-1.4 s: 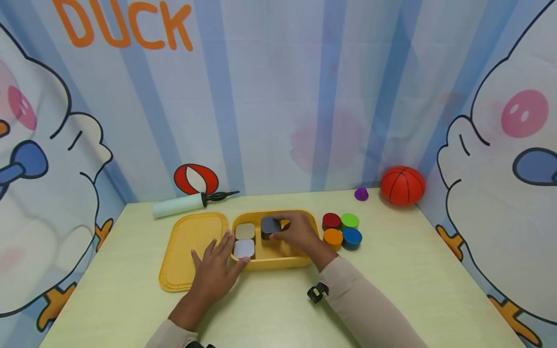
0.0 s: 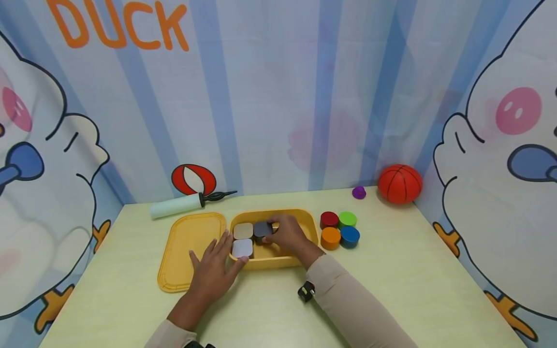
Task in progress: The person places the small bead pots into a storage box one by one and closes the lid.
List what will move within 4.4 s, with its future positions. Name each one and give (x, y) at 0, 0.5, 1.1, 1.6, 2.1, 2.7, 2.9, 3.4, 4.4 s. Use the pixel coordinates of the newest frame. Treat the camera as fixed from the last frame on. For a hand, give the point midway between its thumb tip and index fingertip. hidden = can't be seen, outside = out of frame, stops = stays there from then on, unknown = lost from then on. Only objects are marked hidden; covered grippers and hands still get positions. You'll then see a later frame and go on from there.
right hand: (265, 226) (264, 226) (265, 225) (269, 220) (280, 214) (298, 211) (302, 211) (320, 208) (342, 209)

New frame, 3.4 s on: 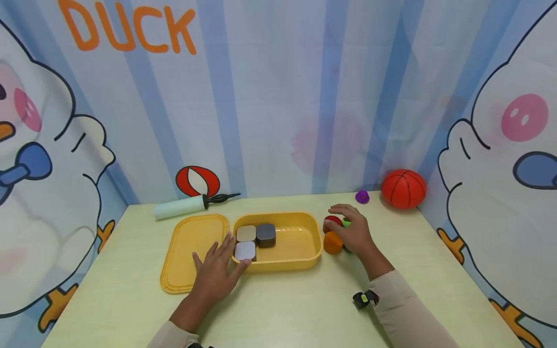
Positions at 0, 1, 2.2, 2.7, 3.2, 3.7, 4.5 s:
green round bead pot: (346, 224) (346, 224) (351, 223) (353, 221) (356, 217) (354, 214) (338, 214)
right hand: (323, 212) (345, 213) (343, 216) (346, 213) (350, 209) (348, 208) (332, 207)

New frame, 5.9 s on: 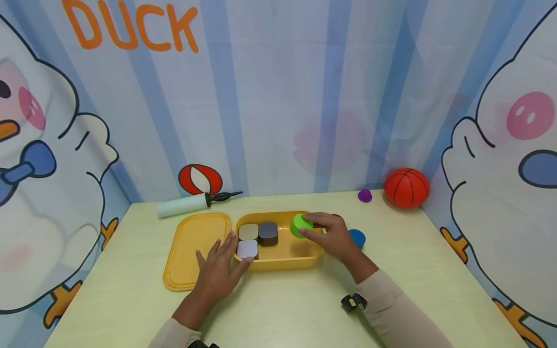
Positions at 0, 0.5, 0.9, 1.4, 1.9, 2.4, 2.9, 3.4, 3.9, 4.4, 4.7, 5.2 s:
green round bead pot: (301, 225) (292, 229) (288, 232) (283, 239) (281, 245) (278, 247) (274, 248) (268, 248) stops
right hand: (298, 220) (290, 224) (285, 227) (280, 234) (279, 239) (276, 241) (275, 242) (275, 242) (280, 235) (291, 225) (303, 224) (321, 224)

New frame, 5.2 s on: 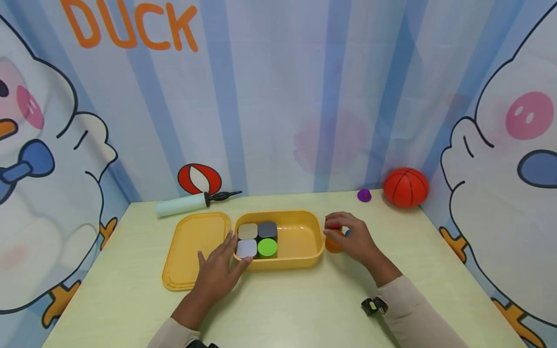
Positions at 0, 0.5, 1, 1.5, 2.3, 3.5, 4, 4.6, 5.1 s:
blue round bead pot: (347, 233) (347, 233) (347, 233) (347, 233) (355, 239) (356, 235) (358, 228) (357, 221) (342, 216)
right hand: (321, 224) (335, 224) (346, 225) (347, 227) (345, 232) (349, 228) (353, 222) (354, 216) (339, 214)

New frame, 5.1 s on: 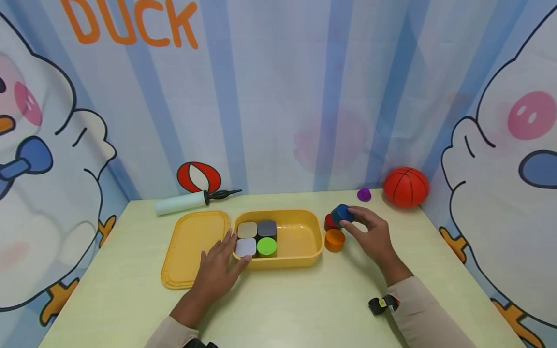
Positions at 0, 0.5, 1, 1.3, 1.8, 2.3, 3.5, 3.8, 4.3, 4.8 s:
blue round bead pot: (342, 216) (324, 216) (306, 219) (298, 222) (292, 225) (290, 227) (287, 231) stops
right hand: (339, 213) (321, 213) (305, 215) (297, 218) (292, 221) (288, 222) (286, 226) (287, 226) (288, 224) (294, 216)

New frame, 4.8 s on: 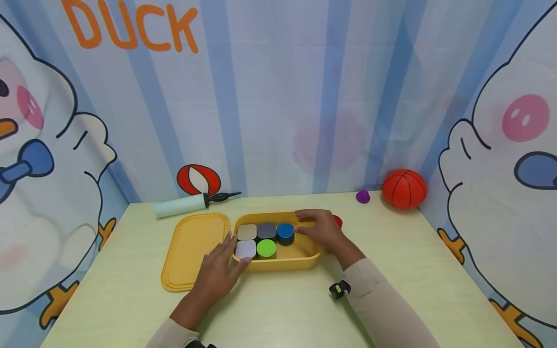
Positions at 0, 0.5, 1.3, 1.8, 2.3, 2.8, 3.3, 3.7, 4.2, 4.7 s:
orange round bead pot: (336, 240) (336, 240) (336, 240) (336, 240) (334, 243) (334, 243) (333, 243) (334, 241) (336, 230) (333, 223)
right hand: (293, 218) (308, 215) (327, 220) (334, 229) (333, 235) (332, 236) (333, 236) (334, 233) (337, 224) (335, 218)

